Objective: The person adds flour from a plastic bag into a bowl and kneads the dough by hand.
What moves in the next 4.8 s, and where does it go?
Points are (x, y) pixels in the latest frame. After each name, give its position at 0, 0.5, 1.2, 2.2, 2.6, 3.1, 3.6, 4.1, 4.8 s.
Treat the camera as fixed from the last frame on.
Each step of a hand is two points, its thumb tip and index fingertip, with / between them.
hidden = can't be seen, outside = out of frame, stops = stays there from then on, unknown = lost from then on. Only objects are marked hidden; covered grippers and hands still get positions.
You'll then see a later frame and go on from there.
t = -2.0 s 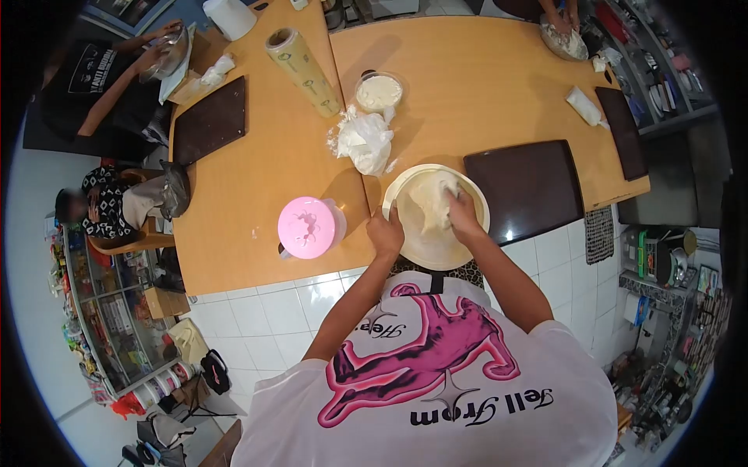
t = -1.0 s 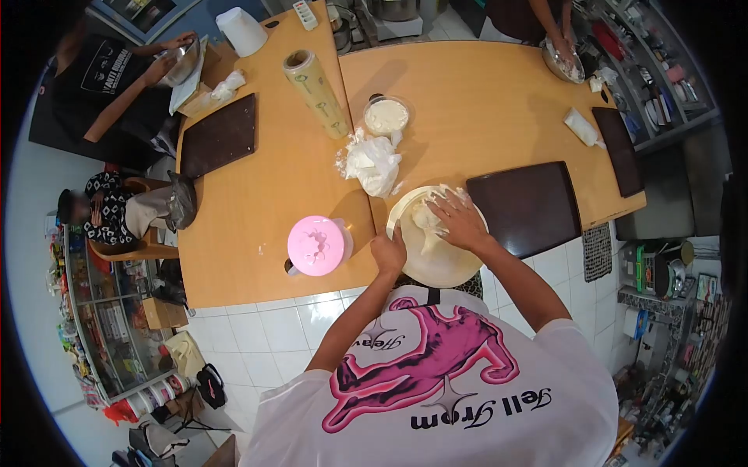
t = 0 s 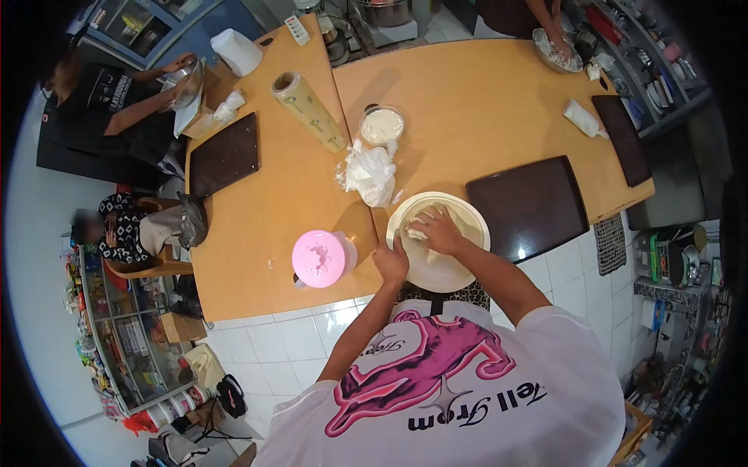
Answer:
lump of dough: (427, 226) (447, 204) (442, 232) (436, 227) (442, 225) (462, 240) (450, 241) (458, 254) (444, 245)
right hand: (418, 243)/(410, 228) (463, 186)/(443, 183) (437, 250)/(434, 228) (423, 224)/(428, 220) (435, 227)/(436, 215) (461, 271)/(450, 249) (450, 261)/(439, 231) (453, 274)/(446, 252) (442, 276)/(435, 253)

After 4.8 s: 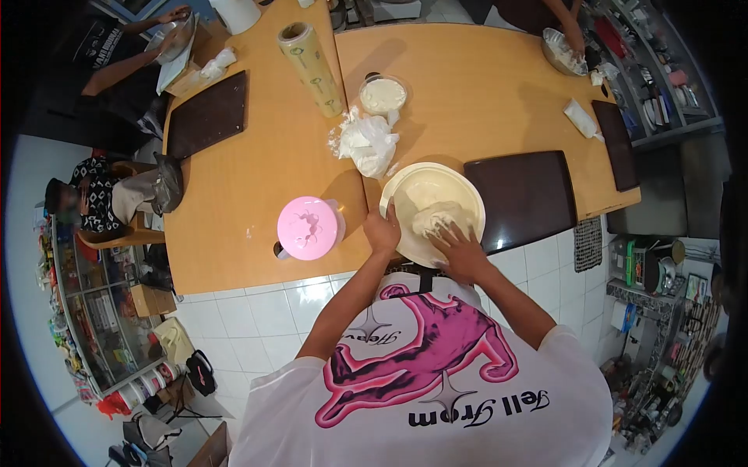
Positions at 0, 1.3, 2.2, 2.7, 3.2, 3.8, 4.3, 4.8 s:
lump of dough: (442, 223) (531, 176) (439, 202) (683, 171) (421, 214) (431, 209) (428, 203) (419, 208)
right hand: (438, 255)/(433, 231) (502, 190)/(526, 168) (435, 198)/(434, 185) (693, 183)/(696, 166) (430, 255)/(433, 242) (425, 214)/(427, 193) (409, 207)/(419, 198) (406, 208)/(411, 205)

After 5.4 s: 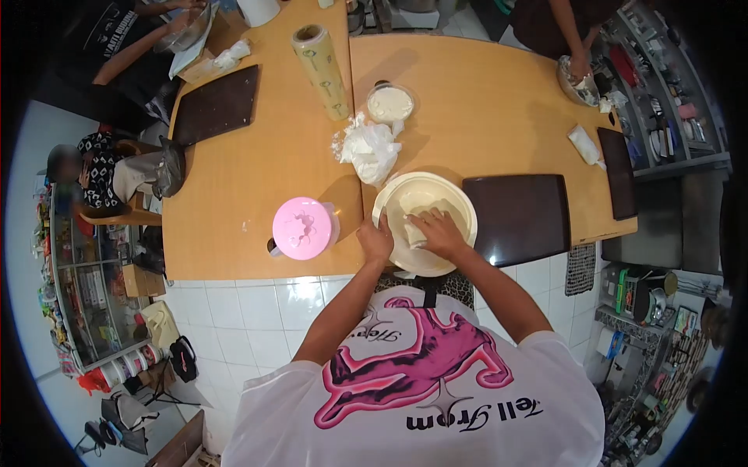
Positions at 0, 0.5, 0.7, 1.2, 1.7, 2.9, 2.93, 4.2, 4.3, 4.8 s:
lump of dough: (423, 226) (450, 210) (439, 209) (442, 229) (423, 215) (417, 211) (417, 211) (418, 212) (418, 211) (454, 207)
right hand: (418, 249)/(409, 220) (446, 210)/(452, 198) (431, 222)/(437, 197) (427, 233)/(429, 224) (406, 236)/(409, 206) (405, 247)/(401, 214) (404, 246)/(400, 213) (411, 229)/(407, 205) (413, 227)/(408, 204) (468, 195)/(451, 187)

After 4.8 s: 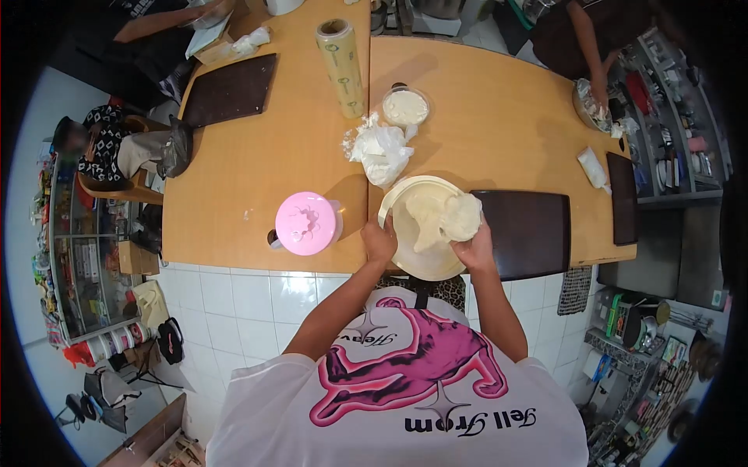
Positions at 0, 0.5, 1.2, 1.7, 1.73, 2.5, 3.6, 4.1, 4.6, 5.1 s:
lump of dough: (459, 217) (431, 221) (420, 215) (451, 221) (450, 222) (429, 214) (446, 211) (441, 224) (439, 213) (444, 212)
right hand: (475, 207)/(459, 197) (440, 222)/(443, 203) (416, 223)/(421, 199) (462, 208)/(443, 203) (460, 208)/(442, 203) (426, 225)/(434, 196) (451, 192)/(439, 189) (435, 225)/(437, 203) (429, 213)/(433, 198) (472, 196)/(444, 188)

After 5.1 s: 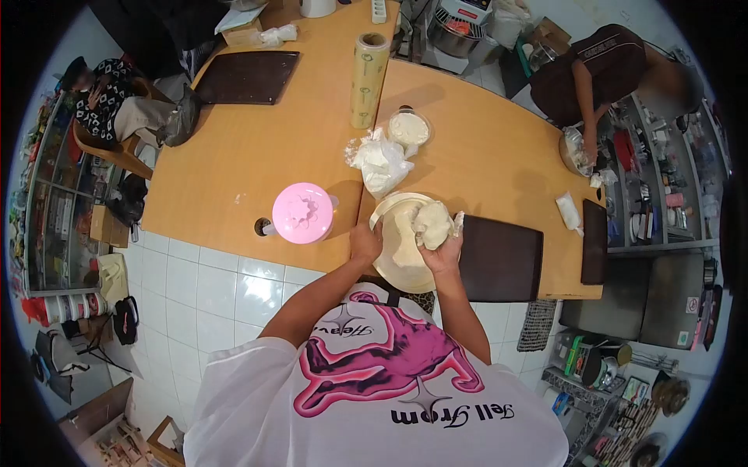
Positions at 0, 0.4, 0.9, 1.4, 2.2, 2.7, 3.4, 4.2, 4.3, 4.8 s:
lump of dough: (434, 224) (438, 222) (445, 231) (414, 230) (400, 232) (420, 235) (403, 231) (408, 226) (409, 222) (412, 233)
right hand: (461, 213)/(438, 203) (448, 208)/(431, 201) (462, 216)/(438, 209) (414, 232)/(416, 217) (393, 244)/(392, 221) (417, 241)/(424, 227) (415, 209)/(406, 218) (390, 251)/(402, 223) (390, 244)/(402, 218) (422, 213)/(411, 226)

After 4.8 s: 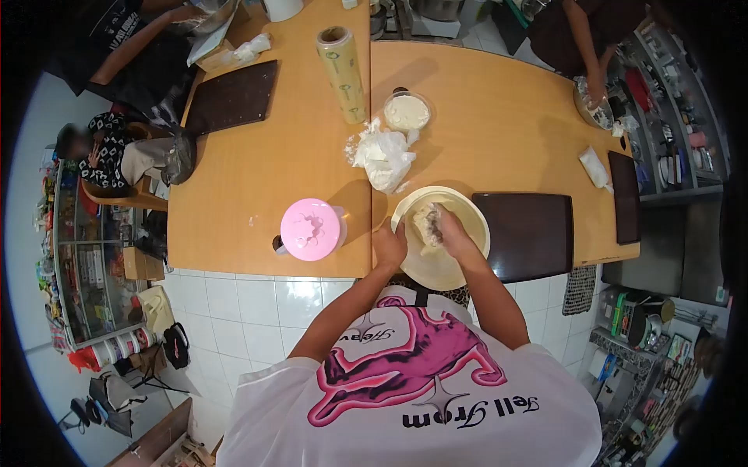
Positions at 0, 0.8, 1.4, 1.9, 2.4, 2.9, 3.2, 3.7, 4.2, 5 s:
lump of dough: (428, 225) (436, 225) (425, 221) (423, 224) (435, 225) (425, 227) (413, 226) (432, 227) stops
right hand: (435, 202)/(426, 218) (454, 213)/(438, 204) (418, 239)/(426, 218) (432, 200)/(421, 208) (453, 206)/(435, 209) (427, 217)/(421, 225) (414, 206)/(406, 214) (421, 252)/(424, 219) (423, 237)/(426, 219) (423, 229)/(446, 204)

